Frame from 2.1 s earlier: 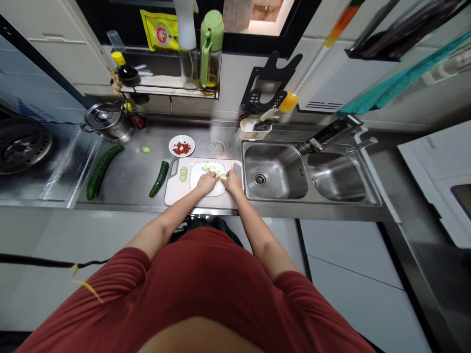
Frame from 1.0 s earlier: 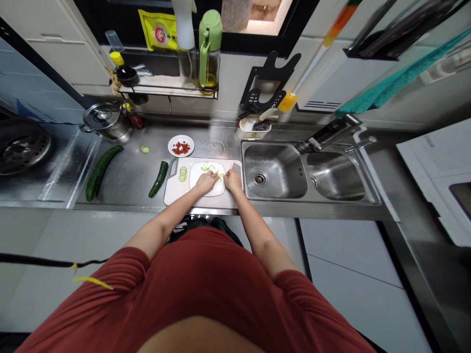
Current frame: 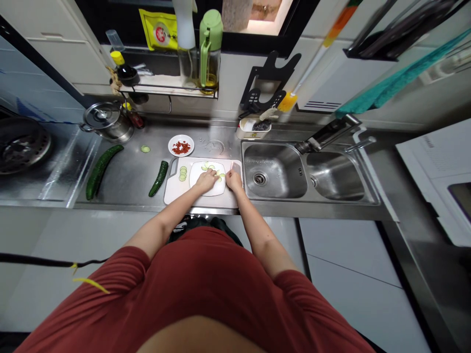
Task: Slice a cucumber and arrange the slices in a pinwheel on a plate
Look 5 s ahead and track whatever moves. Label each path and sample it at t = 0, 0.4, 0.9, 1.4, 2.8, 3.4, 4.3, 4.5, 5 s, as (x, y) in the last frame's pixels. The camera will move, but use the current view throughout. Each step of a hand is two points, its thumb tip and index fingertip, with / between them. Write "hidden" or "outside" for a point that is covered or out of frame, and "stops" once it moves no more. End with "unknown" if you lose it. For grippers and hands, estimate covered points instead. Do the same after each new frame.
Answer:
thin cucumber slice: (182, 177) (182, 177) (182, 177) (182, 177) (182, 177) (181, 176) (201, 168) (201, 171) (206, 169)
left hand: (215, 179)/(219, 180) (215, 180)/(218, 179) (214, 182)/(217, 182) (210, 182)/(215, 178) (181, 180)/(179, 177) (180, 179)/(181, 174) (200, 167)/(199, 160) (202, 169)/(200, 161) (206, 170)/(206, 163)
right hand: (229, 174)/(226, 175) (225, 175)/(226, 175) (225, 174)/(227, 174) (227, 170)/(228, 168) (233, 182)/(231, 179) (230, 182)/(229, 180) (207, 164)/(206, 162) (203, 166)/(205, 168) (210, 162)/(211, 164)

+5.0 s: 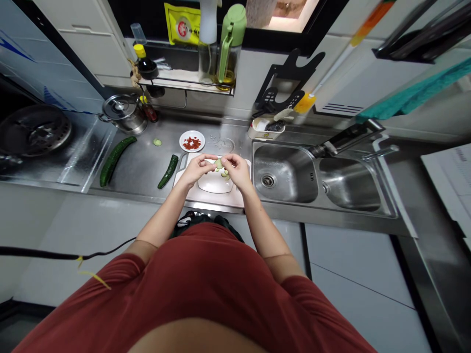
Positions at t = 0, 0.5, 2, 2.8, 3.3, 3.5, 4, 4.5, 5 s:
thin cucumber slice: (219, 164) (220, 165) (221, 168) (218, 166) (219, 169) (218, 173) (214, 184) stops
left hand: (218, 165)/(217, 159) (218, 163)/(217, 161) (217, 166)/(219, 166) (218, 166)/(216, 157) (218, 168)/(217, 161) (216, 172)/(216, 166) (213, 181)/(215, 177) (212, 182)/(214, 182) (213, 183)/(213, 182)
right hand: (222, 158)/(222, 161) (222, 160)/(222, 163) (220, 164)/(222, 169) (221, 167)/(221, 170) (221, 171)/(221, 175) (220, 177)/(219, 180) (217, 186)/(217, 188) (217, 187)/(216, 184) (216, 189)/(214, 187)

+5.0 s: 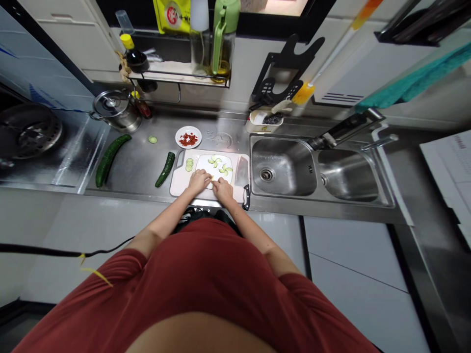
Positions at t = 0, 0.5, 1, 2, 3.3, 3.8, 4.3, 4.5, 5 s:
thin cucumber slice: (189, 167) (189, 167) (189, 167) (189, 167) (188, 168) (192, 163) (209, 155) (213, 160) (215, 161)
left hand: (211, 180)/(212, 178) (211, 180)/(212, 178) (210, 180)/(211, 178) (209, 177)/(210, 176) (188, 170)/(187, 167) (193, 165)/(189, 162) (208, 156)/(204, 151) (213, 159)/(210, 154) (215, 159)/(213, 155)
right hand: (214, 185)/(212, 183) (213, 186)/(212, 184) (213, 186)/(212, 184) (216, 184)/(213, 179) (225, 187)/(221, 184) (224, 184)/(220, 181) (221, 155)/(221, 151) (216, 153)/(215, 153) (216, 155)/(217, 159)

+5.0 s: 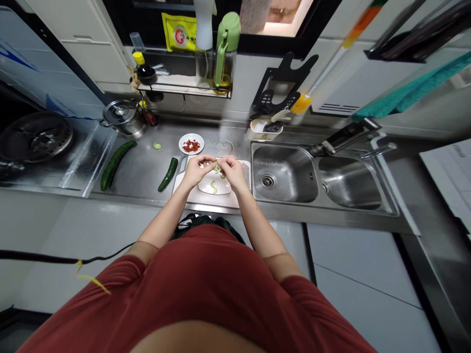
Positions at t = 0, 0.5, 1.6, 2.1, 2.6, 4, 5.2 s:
thin cucumber slice: (218, 166) (218, 167) (220, 167) (219, 164) (216, 165) (215, 184) (214, 184)
left hand: (217, 164)/(215, 161) (216, 165)/(216, 162) (216, 167)/(217, 166) (215, 160)/(217, 158) (217, 165)/(212, 154) (211, 186)/(211, 185) (210, 190)/(215, 187)
right hand: (219, 161)/(219, 164) (219, 161)/(220, 166) (219, 162)/(219, 167) (221, 160)/(221, 164) (221, 163)/(220, 167) (219, 183)/(218, 184) (217, 185)/(218, 184)

